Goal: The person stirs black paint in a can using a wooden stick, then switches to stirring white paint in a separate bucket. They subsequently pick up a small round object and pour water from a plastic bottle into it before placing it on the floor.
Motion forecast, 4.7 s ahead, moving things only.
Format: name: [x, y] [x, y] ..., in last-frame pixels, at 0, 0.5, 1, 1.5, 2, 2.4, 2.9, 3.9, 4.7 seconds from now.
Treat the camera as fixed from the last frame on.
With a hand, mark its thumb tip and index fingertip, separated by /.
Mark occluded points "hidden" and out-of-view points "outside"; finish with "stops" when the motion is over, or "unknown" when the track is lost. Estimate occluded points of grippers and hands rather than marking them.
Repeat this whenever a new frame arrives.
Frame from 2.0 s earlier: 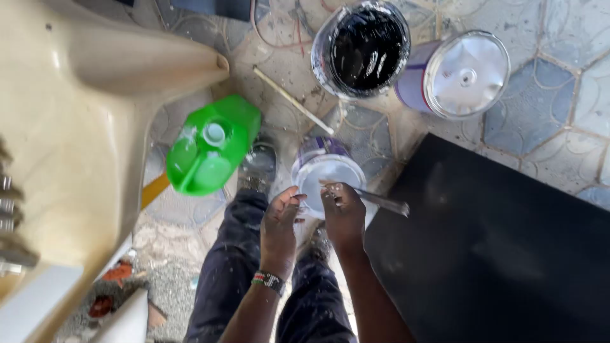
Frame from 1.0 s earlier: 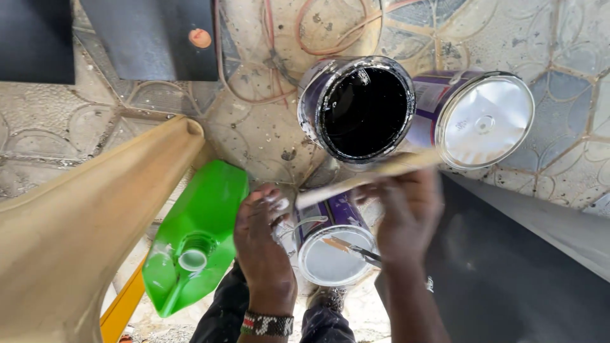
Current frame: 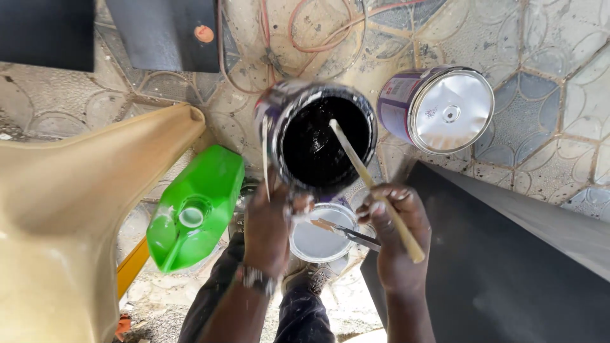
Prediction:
open can of black paint: [317, 136] [337, 172] [307, 172] [320, 172] stops
pale yellow stirring stick: [374, 189] [326, 200] [323, 197] [338, 177] [347, 174] [350, 184] [336, 191] [357, 181] [353, 181]
left hand: [286, 188]/[280, 164] [309, 241]/[291, 191] [294, 233]/[280, 185] [297, 236]/[287, 185] [298, 228]/[288, 181] [299, 228]/[289, 177] [296, 227]/[286, 179] [293, 222]/[281, 177] [294, 225]/[281, 178]
right hand: [379, 202]/[373, 192] [316, 198]/[317, 197] [327, 196]/[323, 186] [348, 176]/[342, 166] [351, 182]/[352, 180] [349, 180]/[343, 168] [341, 194]/[335, 182] [357, 183]/[358, 166] [352, 180]/[347, 167]

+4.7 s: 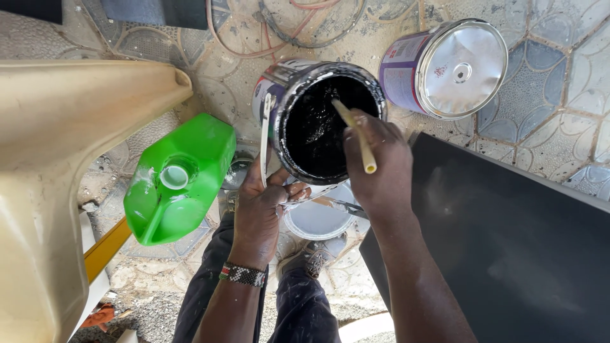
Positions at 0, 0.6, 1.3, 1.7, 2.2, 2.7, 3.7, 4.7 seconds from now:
open can of black paint: [321, 120] [319, 120] [318, 123] [328, 122] [330, 119] [336, 118] [332, 119] [329, 125]
pale yellow stirring stick: [356, 131] [330, 160] [343, 146] [360, 137] [360, 173] [373, 178] [368, 143] [329, 153]
left hand: [288, 191]/[272, 142] [284, 192]/[273, 141] [283, 192]/[269, 143] [292, 193]/[277, 142] [298, 195]/[288, 149] [302, 195]/[297, 148] [293, 194]/[279, 140] [292, 196]/[278, 146]
right hand: [353, 134]/[348, 120] [327, 161]/[319, 151] [348, 157]/[332, 146] [354, 128]/[353, 117] [356, 167]/[348, 148] [371, 175]/[364, 163] [358, 138]/[359, 133] [329, 152]/[315, 139]

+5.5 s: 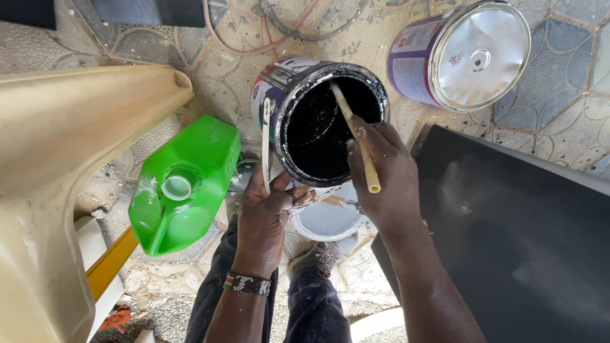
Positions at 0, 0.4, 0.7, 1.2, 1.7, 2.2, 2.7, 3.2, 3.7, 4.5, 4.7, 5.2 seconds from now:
open can of black paint: [323, 121] [324, 121] [331, 121] [333, 118] [331, 120] [329, 121] [336, 123] [334, 120] [330, 123] [337, 125] [335, 125] [328, 124]
pale yellow stirring stick: [356, 133] [348, 149] [362, 132] [337, 156] [356, 136] [359, 125] [378, 131] [339, 146] [344, 154] [358, 139] [342, 148] [370, 134]
right hand: [355, 144]/[349, 125] [353, 147]/[349, 146] [357, 128]/[352, 113] [330, 155]/[314, 148] [359, 141]/[351, 124] [358, 133]/[356, 113] [377, 126]/[380, 110] [331, 147]/[317, 135] [346, 155]/[336, 148] [357, 148]/[355, 124] [348, 154]/[338, 142] [373, 136]/[369, 129]

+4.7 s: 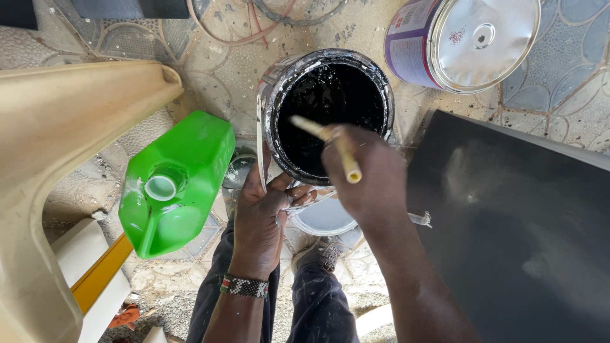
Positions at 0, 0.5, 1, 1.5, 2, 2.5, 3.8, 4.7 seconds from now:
open can of black paint: [327, 116] [321, 116] [321, 115] [327, 117] [325, 117] [330, 121] [322, 249] [362, 175]
pale yellow stirring stick: [334, 141] [363, 124] [348, 149] [369, 137] [327, 163] [381, 139] [343, 314] [403, 215]
left hand: [291, 198]/[271, 143] [287, 198]/[269, 147] [287, 192]/[266, 140] [290, 194]/[269, 145] [288, 201]/[268, 140] [286, 204]/[272, 143] [264, 328]/[252, 257] [287, 201]/[293, 143]
right hand: [340, 147]/[330, 135] [366, 126]/[362, 119] [340, 147]/[326, 139] [362, 130]/[359, 118] [324, 168]/[315, 155] [378, 144]/[386, 131] [344, 323]/[334, 321] [396, 222]/[405, 197]

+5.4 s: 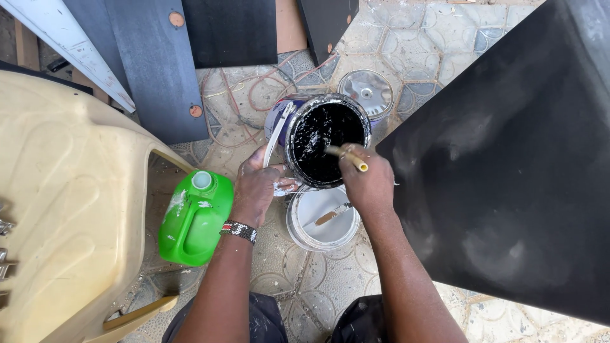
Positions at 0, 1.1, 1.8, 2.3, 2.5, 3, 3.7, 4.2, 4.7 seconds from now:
pale yellow stirring stick: [348, 157] [356, 148] [361, 152] [337, 150] [345, 158] [340, 163] [346, 150] [343, 164] [353, 149]
right hand: [343, 157]/[341, 149] [355, 149]/[355, 137] [360, 153]/[359, 144] [326, 148]/[326, 134] [336, 153]/[332, 149] [334, 164]/[330, 158] [343, 155]/[341, 145] [341, 160]/[340, 157] [350, 147]/[352, 135]

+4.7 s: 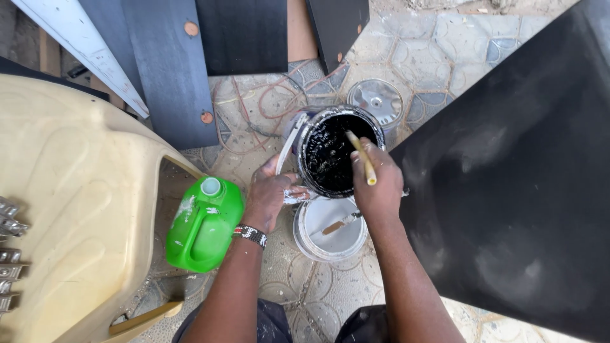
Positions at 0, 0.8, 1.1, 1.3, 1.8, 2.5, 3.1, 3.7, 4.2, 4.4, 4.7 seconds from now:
open can of black paint: [336, 151] [334, 150] [328, 149] [329, 148] [326, 147] [327, 146] [324, 145] [328, 141] [323, 138] [326, 138] [328, 142]
pale yellow stirring stick: [361, 156] [358, 151] [340, 172] [354, 167] [352, 173] [347, 168] [348, 161] [346, 166] [344, 164] [345, 157] [343, 156]
left hand: [296, 179]/[291, 149] [294, 177]/[291, 150] [290, 177]/[292, 150] [291, 177]/[289, 150] [289, 176]/[285, 149] [284, 182]/[283, 147] [282, 181]/[280, 147] stops
right hand: [358, 154]/[360, 142] [352, 148]/[357, 132] [334, 170]/[327, 170] [344, 164]/[341, 168] [345, 176]/[340, 175] [345, 164]/[342, 159] [346, 165]/[345, 153] [340, 167]/[337, 160] [342, 166]/[335, 158] [341, 161]/[338, 149] [335, 158]/[333, 146]

